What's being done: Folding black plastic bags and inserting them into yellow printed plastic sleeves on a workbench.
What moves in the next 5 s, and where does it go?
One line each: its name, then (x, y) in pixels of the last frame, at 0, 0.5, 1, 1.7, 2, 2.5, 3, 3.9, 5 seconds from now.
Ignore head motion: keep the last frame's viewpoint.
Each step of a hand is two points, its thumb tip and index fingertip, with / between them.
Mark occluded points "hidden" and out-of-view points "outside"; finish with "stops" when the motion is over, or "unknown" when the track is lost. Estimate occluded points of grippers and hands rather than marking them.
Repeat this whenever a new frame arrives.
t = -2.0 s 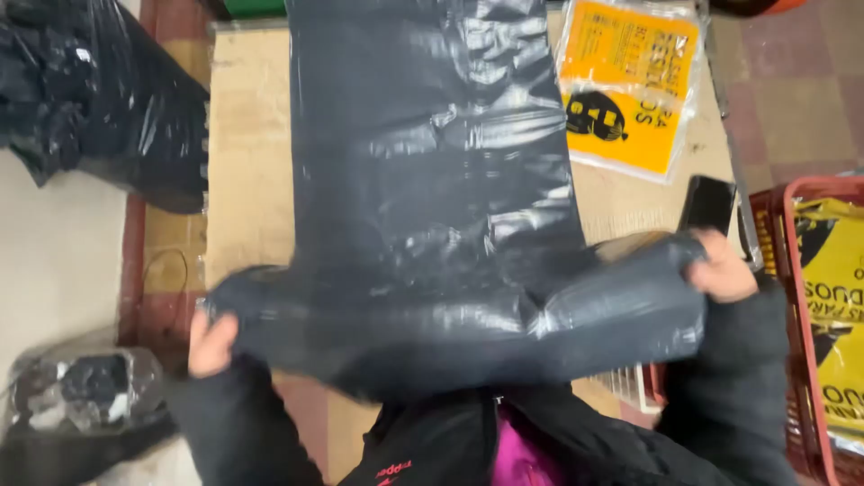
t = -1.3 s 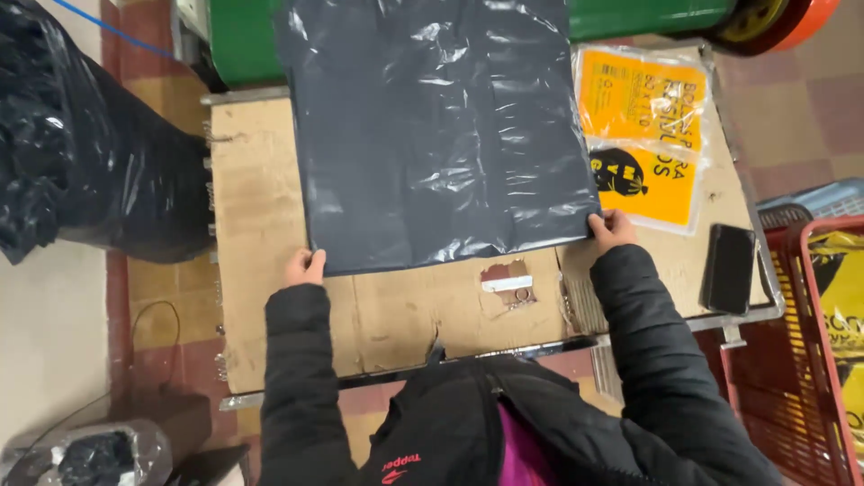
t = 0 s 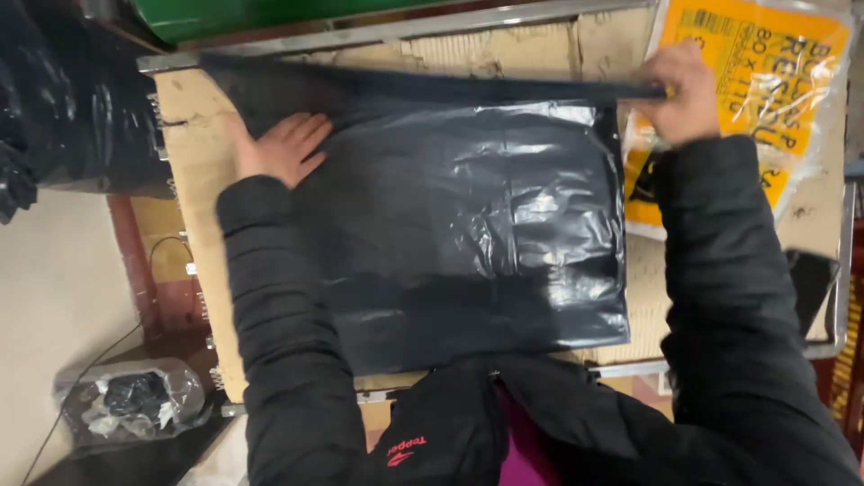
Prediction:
black plastic bag: (452, 223) (455, 234) (462, 260) (470, 242) (479, 246) (514, 232) (538, 252) (366, 201) (434, 297)
left hand: (223, 114)/(308, 110) (305, 159)/(277, 123) (281, 283)/(276, 272) (395, 292)/(365, 240) (369, 339)/(363, 335) (418, 232)/(416, 240) (504, 188)/(488, 174) (59, 350)/(49, 356) outside
right hand: (627, 101)/(634, 86) (592, 114)/(588, 81) (654, 226)/(657, 220) (550, 235)/(580, 196) (439, 340)/(428, 300) (530, 294)/(518, 293) (610, 264)/(640, 241) (397, 237)/(429, 221) (450, 323)/(473, 319)

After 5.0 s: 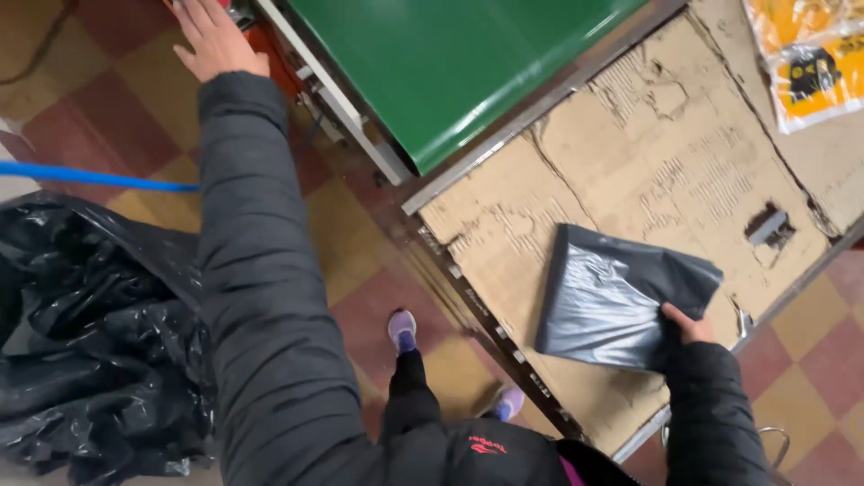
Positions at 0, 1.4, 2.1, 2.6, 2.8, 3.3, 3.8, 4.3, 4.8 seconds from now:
black plastic bag: (624, 300) (622, 315) (742, 402) (833, 343) (838, 309) (800, 216) (815, 103) (756, 283) (721, 215)
yellow printed plastic sleeve: (813, 47) (813, 47) (813, 47) (813, 47) (819, 1) outside (786, 185) (621, 206) (600, 203)
left hand: (263, 50)/outside (461, 282)/(453, 255) (738, 354)/(735, 345) (777, 75)/(776, 72) (757, 91)/(745, 75) (852, 110)/(841, 108) (748, 290)/(753, 286) (666, 261)/(663, 258) (659, 296)/(651, 293)
right hand: (665, 307)/(671, 293) (670, 337)/(666, 330) (791, 444)/(782, 426) outside outside outside/(845, 215) (850, 128)/(832, 120) (832, 261)/(799, 250) (773, 222)/(758, 204)

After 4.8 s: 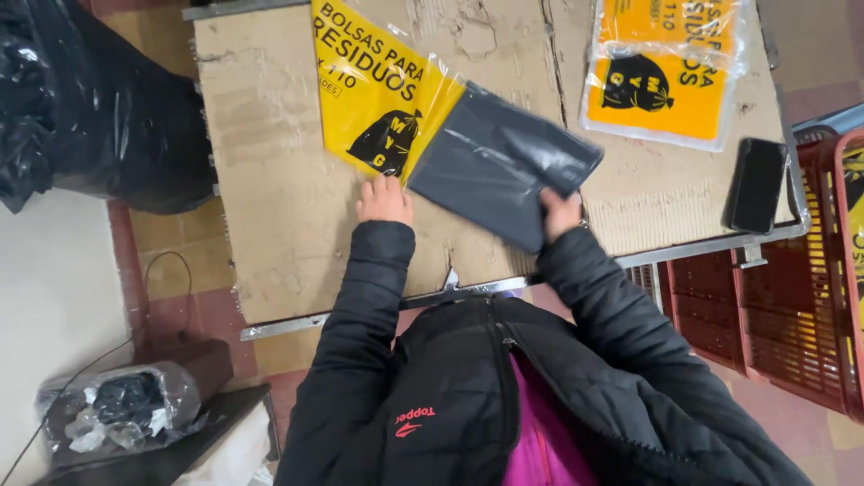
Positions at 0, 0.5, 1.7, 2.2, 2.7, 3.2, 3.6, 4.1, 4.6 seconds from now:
black plastic bag: (502, 165) (455, 201) hidden hidden hidden hidden hidden hidden hidden
yellow printed plastic sleeve: (381, 84) (399, 62) (497, 193) (850, 203) outside stops
left hand: (404, 196)/(394, 187) (379, 178)/(371, 184) (478, 266)/(464, 256) (567, 215)/(572, 207) (554, 231)/(549, 229) (464, 242)/(457, 240) (425, 160)/(423, 158) (432, 43)/(429, 51) (413, 4)/(420, 17)
right hand: (541, 189)/(541, 172) (509, 132)/(510, 126) (503, 268)/(504, 198) outside (730, 181)/(736, 179) (553, 156)/(560, 138) (539, 151)/(548, 139) (548, 154)/(563, 147) (554, 152)/(564, 151)

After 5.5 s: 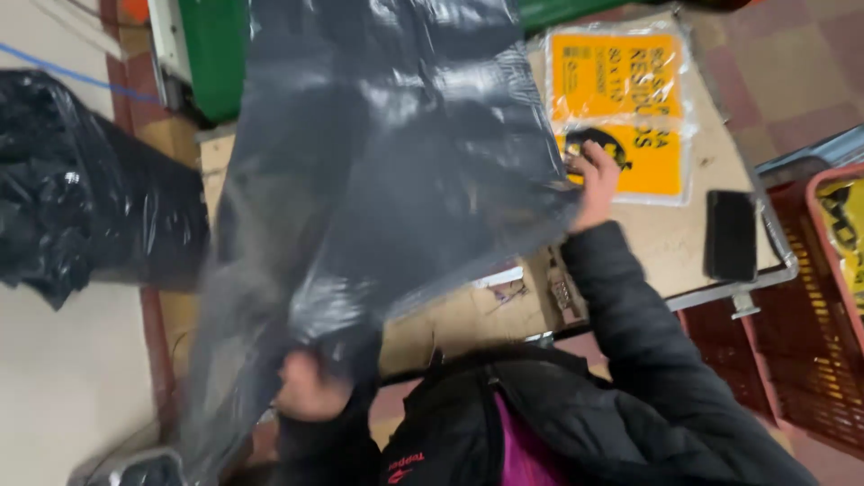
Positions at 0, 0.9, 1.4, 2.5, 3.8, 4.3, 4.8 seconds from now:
black plastic bag: (385, 175) (423, 183) (422, 231) (412, 251) (429, 235) (436, 251) (454, 243)
left hand: (312, 303)/(304, 289) (319, 312)/(316, 322) (308, 256)/(291, 257) (242, 211)/(274, 210) (426, 250)/(405, 213) (362, 361)/(355, 357) (392, 269)/(378, 273)
right hand: (553, 191)/(577, 159) (574, 246)/(577, 246) (553, 224)/(564, 207) (530, 170)/(510, 162) (421, 234)/(424, 198) (409, 345)/(395, 308) (491, 302)/(483, 296)

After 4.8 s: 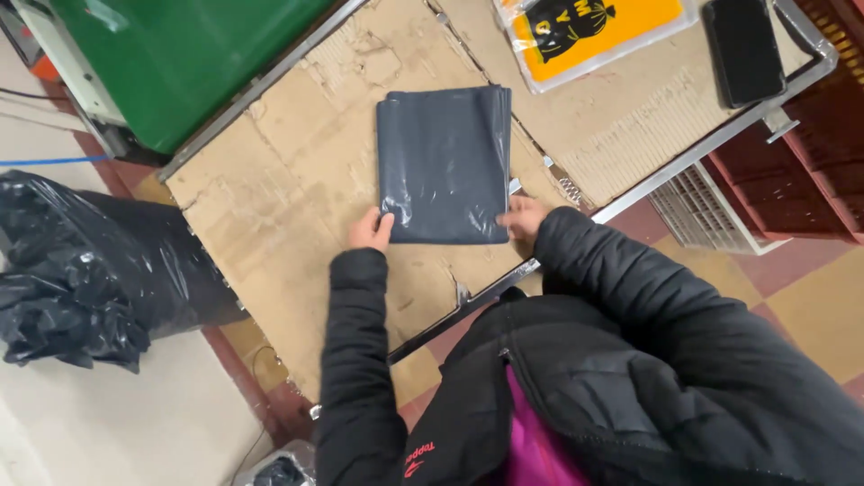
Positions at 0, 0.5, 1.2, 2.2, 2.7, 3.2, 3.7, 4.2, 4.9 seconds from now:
black plastic bag: (443, 166) (454, 189) (542, 184) (609, 82) (498, 162) (445, 219) hidden hidden hidden
yellow printed plastic sleeve: (594, 30) (594, 30) outside (377, 108) (360, 101) (361, 109) (404, 216) (471, 217) outside
left hand: (392, 214)/(382, 222) (409, 150)/(393, 152) (542, 54)/(538, 55) (402, 198)/(395, 193) (399, 207)/(384, 201) (365, 216)/(357, 203) (417, 314)/(418, 291) (399, 237)/(401, 228) (434, 198)/(435, 191)
right hand: (498, 215)/(489, 210) (505, 169)/(513, 125) (583, 182)/(572, 175) (666, 110)/(658, 95) (540, 173)/(535, 156) (458, 116)/(459, 111) (501, 229)/(502, 223) (533, 208)/(524, 182) (840, 103)/(827, 102)

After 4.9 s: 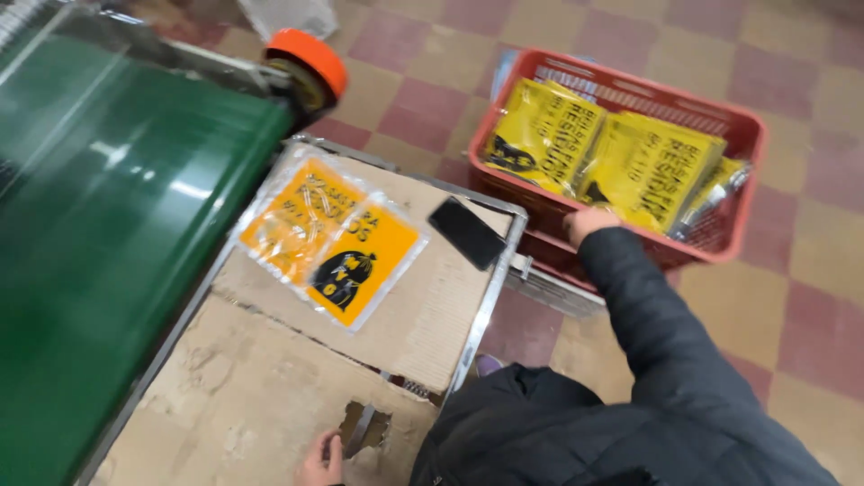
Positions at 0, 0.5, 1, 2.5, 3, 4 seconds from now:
black plastic bag: hidden hidden hidden hidden outside (153, 345)
left hand: (338, 434)/(337, 425) (358, 421)/(357, 417) (349, 428)/(352, 422) (206, 324)/(211, 323) (192, 319)/(204, 319) outside
right hand: (570, 228)/(565, 228) (363, 365)/(348, 344) (354, 365)/(340, 343) (331, 332)/(312, 320) (330, 338)/(311, 328) (329, 285)/(326, 240)

